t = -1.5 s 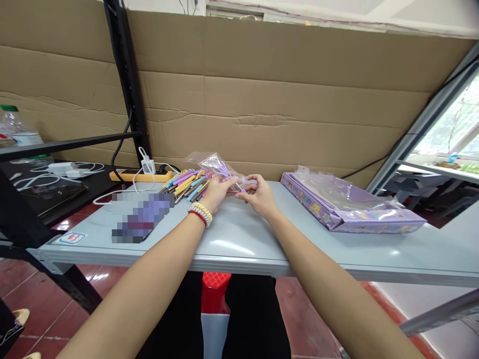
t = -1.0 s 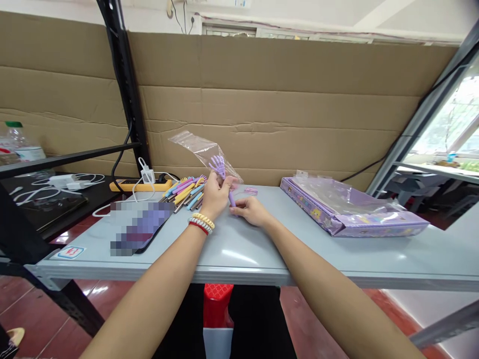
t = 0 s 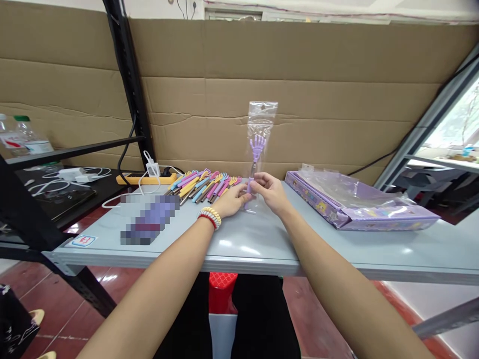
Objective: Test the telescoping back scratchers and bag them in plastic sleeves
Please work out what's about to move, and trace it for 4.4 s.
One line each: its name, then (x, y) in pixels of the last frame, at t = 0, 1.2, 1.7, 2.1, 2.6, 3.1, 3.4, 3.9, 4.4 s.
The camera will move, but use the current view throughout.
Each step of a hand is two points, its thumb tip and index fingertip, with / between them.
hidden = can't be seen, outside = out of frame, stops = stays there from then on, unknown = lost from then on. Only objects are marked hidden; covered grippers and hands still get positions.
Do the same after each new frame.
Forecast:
purple back scratcher: (253, 170) (252, 177) (220, 174) (217, 174) (230, 172) (232, 171) (248, 175) (254, 179) (253, 186)
clear plastic sleeve: (258, 150) (255, 163) (215, 169) (213, 171) (224, 167) (223, 162) (249, 163) (255, 174) (255, 184)
left hand: (253, 197)/(255, 195) (252, 198)/(250, 199) (231, 176)/(230, 181) (231, 175)/(230, 181) (251, 184)/(241, 179) (253, 194)/(239, 175) (248, 208)/(249, 187) (253, 200)/(251, 191) (253, 205)/(248, 195)
right hand: (250, 183)/(250, 180) (243, 211)/(247, 209) (245, 206)/(244, 197) (251, 201)/(246, 187) (246, 191)/(251, 194) (248, 189)/(255, 188) (248, 206)/(253, 200) (249, 204)/(254, 203) (245, 206)/(250, 207)

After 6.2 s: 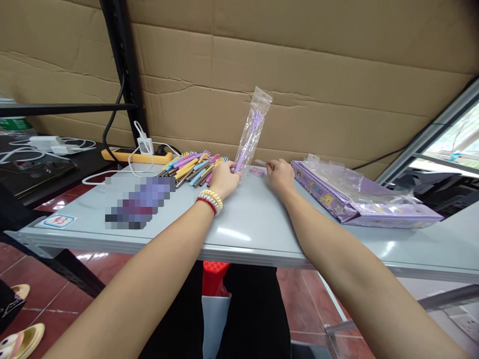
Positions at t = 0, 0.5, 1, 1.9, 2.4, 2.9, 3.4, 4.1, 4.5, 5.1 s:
purple back scratcher: (248, 143) (251, 147) (258, 168) (257, 168) (256, 169) (258, 171) (261, 174) (256, 171) stops
clear plastic sleeve: (251, 134) (255, 139) (265, 164) (263, 165) (262, 167) (265, 168) (266, 174) (260, 172) stops
small purple label card: (261, 163) (270, 170) (296, 161) (292, 165) (293, 167) (293, 165) (305, 164) (305, 165) (307, 166) (296, 166)
right hand: (268, 166)/(265, 166) (270, 171)/(273, 165) (296, 168)/(303, 157) (293, 167)/(295, 157) (293, 167)/(299, 162) (291, 168)/(295, 168) (300, 167)/(308, 167) (300, 166)/(303, 163) (299, 166)/(301, 166) (290, 170)/(306, 170)

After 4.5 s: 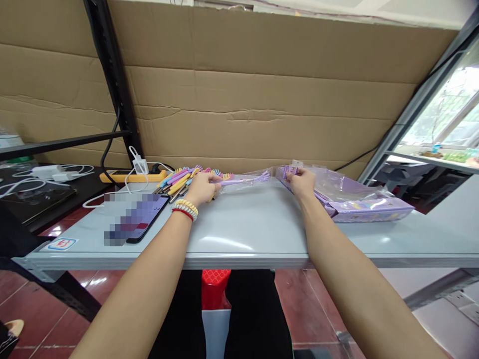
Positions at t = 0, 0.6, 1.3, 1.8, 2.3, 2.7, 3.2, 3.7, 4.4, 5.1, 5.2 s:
purple back scratcher: (242, 181) (243, 180) (243, 179) (245, 182) (244, 181) (246, 183) (239, 172) (237, 176) (278, 188) (274, 182) (275, 182)
clear plastic sleeve: (246, 181) (247, 180) (247, 178) (249, 181) (249, 180) (250, 183) (241, 171) (236, 173) (276, 187) (273, 181) (273, 181)
small purple label card: (290, 172) (279, 173) (273, 173) (275, 176) (276, 174) (274, 176) (251, 156) (230, 148) (271, 173) (268, 178) (269, 178)
left hand: (220, 187)/(223, 182) (220, 186)/(222, 181) (221, 186)/(223, 182) (223, 187)/(224, 182) (222, 187)/(225, 182) (226, 190)/(228, 186) (235, 186)/(230, 186) (248, 196)/(239, 195) (235, 188)/(235, 190) (235, 193)/(235, 194) (235, 193)/(235, 194)
right hand: (283, 172)/(285, 172) (274, 177)/(288, 176) (277, 175)/(278, 173) (272, 172)/(274, 173) (277, 169)/(277, 173) (274, 172)/(277, 171) (233, 181)/(237, 188) (242, 197)/(238, 185) (273, 198)/(274, 187) (282, 198)/(279, 193) (283, 197)/(281, 192)

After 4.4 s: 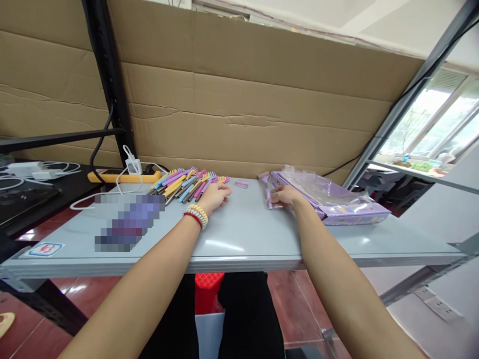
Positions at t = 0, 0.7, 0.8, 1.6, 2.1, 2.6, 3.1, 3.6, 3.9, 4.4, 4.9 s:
yellow telescoping back scratcher: hidden hidden hidden hidden hidden (219, 177) (229, 185) (231, 188) (234, 188) (245, 173) (235, 170)
left hand: (232, 191)/(231, 193) (231, 196)/(231, 197) (231, 196)/(231, 197) (201, 189)/(195, 188) (198, 192)/(192, 191) (208, 184)/(206, 180) (217, 187)/(218, 187) (225, 189)/(223, 188) (227, 188)/(224, 190) (210, 174)/(212, 177) (188, 163)/(176, 160)
right hand: (267, 201)/(268, 191) (276, 202)/(273, 196) (276, 201)/(274, 196) (250, 193)/(248, 196) (247, 198)/(246, 200) (245, 186)/(246, 186) (251, 179)/(250, 180) (247, 181)/(250, 187) (243, 188)/(247, 185) (281, 163)/(284, 169) (301, 166)/(298, 172)

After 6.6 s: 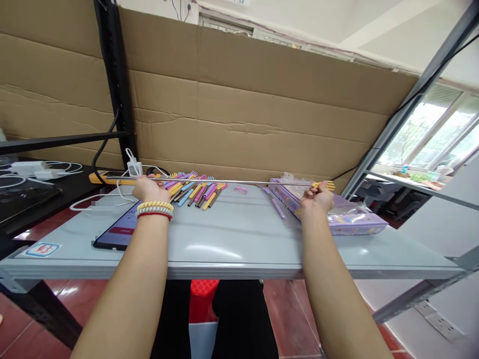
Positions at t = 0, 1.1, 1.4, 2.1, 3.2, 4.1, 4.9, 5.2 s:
yellow telescoping back scratcher: (221, 182) (221, 179) (228, 174) (230, 180) (220, 181) (232, 176) (231, 183) (245, 188)
right hand: (321, 180)/(321, 186) (321, 184)/(313, 185) (305, 170)/(298, 178) (271, 176)/(267, 182) (329, 178)/(321, 190) (293, 169)/(291, 183) (255, 179)/(249, 186) (261, 180)/(255, 189)

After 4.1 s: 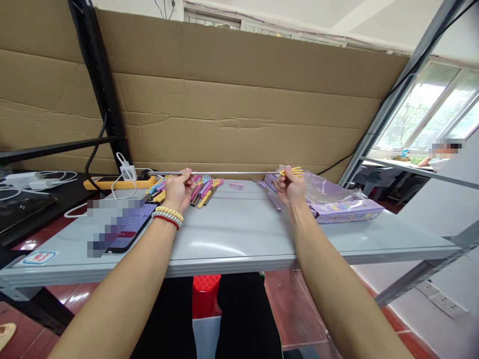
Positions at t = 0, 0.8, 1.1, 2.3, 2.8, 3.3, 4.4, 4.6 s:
yellow telescoping back scratcher: (225, 173) (223, 179) (237, 184) (251, 174) (260, 177) (269, 181) (282, 178) (284, 179)
left hand: (196, 167)/(191, 174) (225, 177)/(217, 195) (238, 190)/(234, 184) (196, 179)/(200, 179) (197, 179)/(202, 178) (194, 177)/(197, 177) (199, 187)/(200, 192) (200, 197)/(201, 199)
right hand: (285, 161)/(284, 175) (246, 173)/(241, 181) (252, 174)/(248, 184) (334, 163)/(322, 174) (363, 167)/(354, 176) (383, 182)/(369, 188) (246, 182)/(244, 184) (253, 182)/(251, 183)

